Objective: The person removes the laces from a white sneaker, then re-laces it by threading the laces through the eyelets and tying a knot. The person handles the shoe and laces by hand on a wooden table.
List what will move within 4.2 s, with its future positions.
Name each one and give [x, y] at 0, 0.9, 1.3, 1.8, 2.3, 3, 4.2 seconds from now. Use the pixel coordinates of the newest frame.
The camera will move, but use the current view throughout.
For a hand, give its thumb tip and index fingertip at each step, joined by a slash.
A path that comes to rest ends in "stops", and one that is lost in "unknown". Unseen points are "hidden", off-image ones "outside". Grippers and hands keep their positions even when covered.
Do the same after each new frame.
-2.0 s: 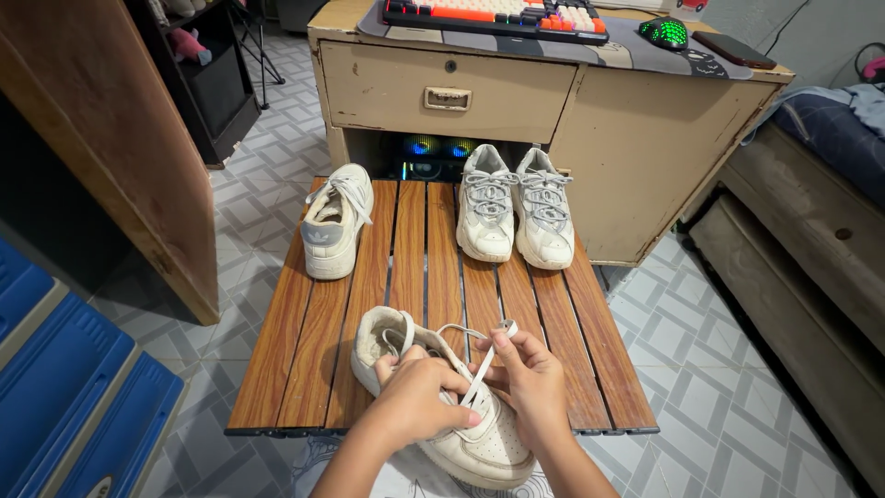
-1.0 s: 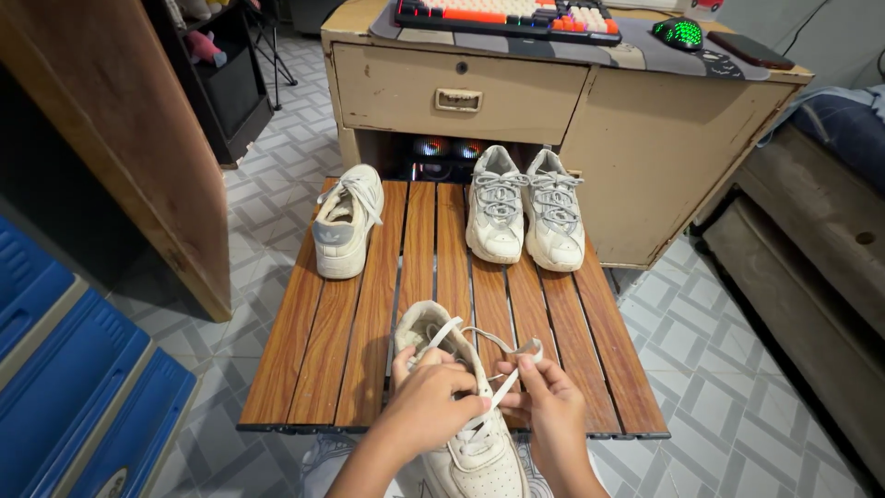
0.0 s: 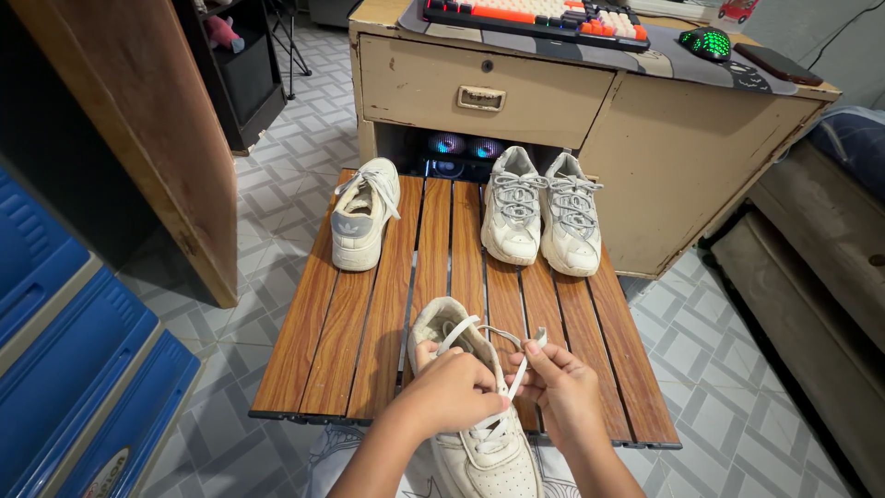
white shoelace: [520, 375] [639, 359] [588, 417] [549, 429] [529, 445] [533, 417] [516, 423]
left hand: [505, 407]/[484, 415] [505, 410]/[478, 413] [548, 367]/[523, 381] [559, 429]/[557, 440] [520, 410]/[528, 432] [487, 413]/[492, 406] [485, 417]/[479, 416]
right hand: [534, 345]/[524, 350] [803, 290]/[784, 289] [616, 372]/[606, 381] [556, 445]/[555, 448] outside/[554, 480] [539, 410]/[535, 400] [490, 405]/[501, 383]

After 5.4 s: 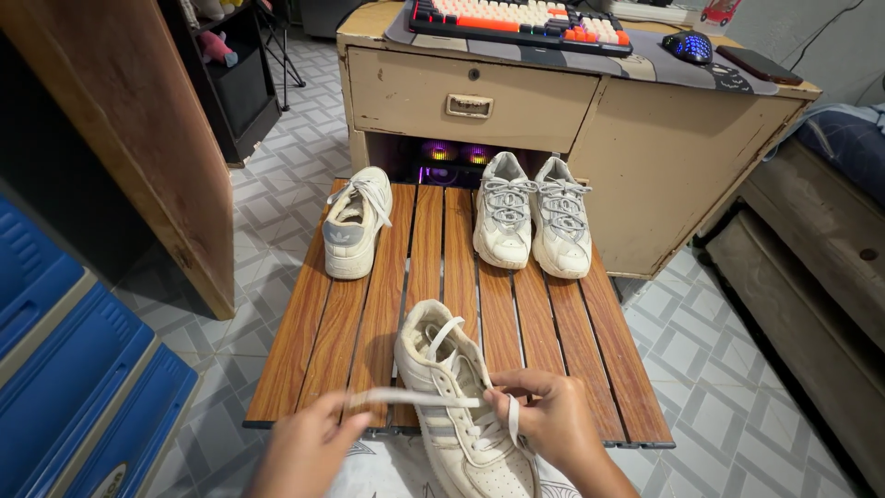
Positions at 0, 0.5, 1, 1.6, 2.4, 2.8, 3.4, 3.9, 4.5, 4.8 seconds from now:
white shoelace: [449, 401] [511, 411] [439, 379] [463, 397] [493, 403] [488, 417] [491, 409] [497, 400] stops
left hand: [366, 414]/[355, 392] [485, 403]/[472, 404] [350, 372]/[339, 373] [395, 384]/[382, 356] [484, 399]/[482, 387] [482, 394]/[477, 397] [484, 400]/[483, 383] [481, 396]/[480, 391] [485, 395]/[482, 389] [483, 394]/[472, 400]
right hand: [489, 396]/[493, 381] [491, 398]/[495, 377] [507, 381]/[509, 366] [503, 391]/[501, 378] [531, 404]/[523, 389] [513, 426]/[494, 412] [506, 413]/[517, 400] [529, 391]/[519, 378] [500, 397]/[512, 395] [508, 399]/[514, 390]

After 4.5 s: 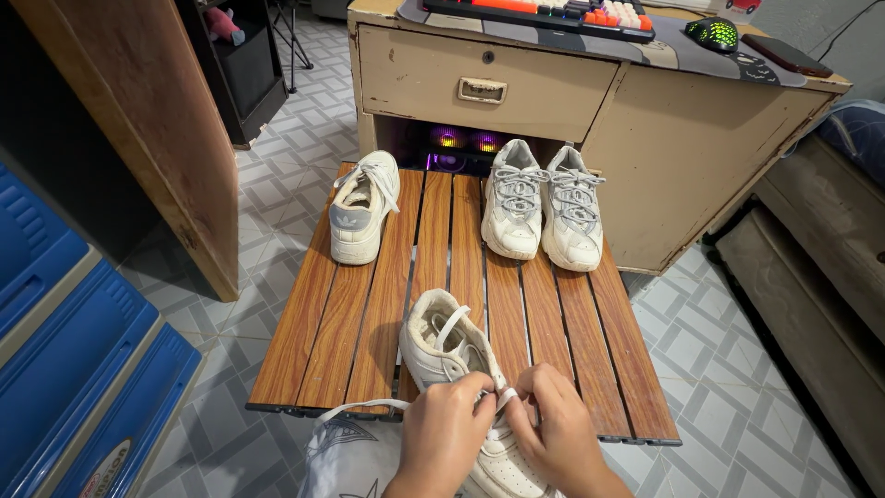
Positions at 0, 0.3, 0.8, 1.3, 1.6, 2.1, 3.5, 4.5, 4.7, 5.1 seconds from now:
left hand: [494, 393]/[491, 385] [492, 391]/[479, 397] [494, 391]/[486, 394] [497, 397]/[485, 390] [496, 392]/[488, 398] [492, 394]/[485, 394] [476, 378]/[474, 360] [479, 389]/[487, 397] [483, 385]/[487, 378] [481, 376]/[485, 363]
right hand: [509, 394]/[522, 393] [517, 396]/[524, 387] [519, 396]/[515, 385] [521, 401]/[513, 385] [519, 392]/[514, 388] [513, 398]/[525, 393] [502, 419]/[508, 381] [491, 481]/[510, 373] [496, 472]/[521, 380] [501, 458]/[518, 380]

